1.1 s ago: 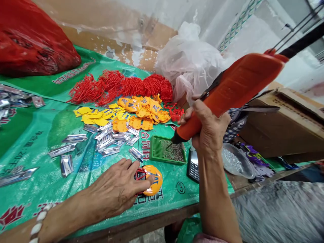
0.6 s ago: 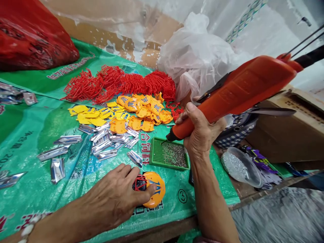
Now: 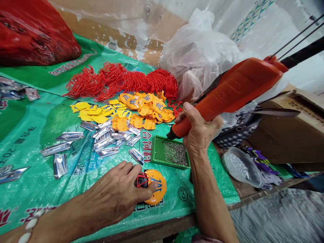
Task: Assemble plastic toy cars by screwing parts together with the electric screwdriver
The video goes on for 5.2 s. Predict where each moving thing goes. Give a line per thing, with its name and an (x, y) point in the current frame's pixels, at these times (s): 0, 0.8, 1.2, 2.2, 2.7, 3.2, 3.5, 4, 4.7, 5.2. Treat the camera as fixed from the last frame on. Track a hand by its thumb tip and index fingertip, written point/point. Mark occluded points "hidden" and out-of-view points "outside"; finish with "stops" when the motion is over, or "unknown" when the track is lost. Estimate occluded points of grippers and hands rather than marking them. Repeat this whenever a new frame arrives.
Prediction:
orange-red electric screwdriver: (229, 95) (285, 182) hidden hidden hidden hidden (279, 136) (242, 98) (230, 95) (239, 93)
right hand: (183, 104)/(190, 103) (255, 156)/(256, 139) (238, 164)/(245, 168) (229, 167)/(235, 153) (223, 167)/(234, 165) (221, 177)/(229, 154) (221, 124)/(237, 121) (195, 105)/(200, 107) (185, 105)/(189, 109) (192, 101)/(202, 100)

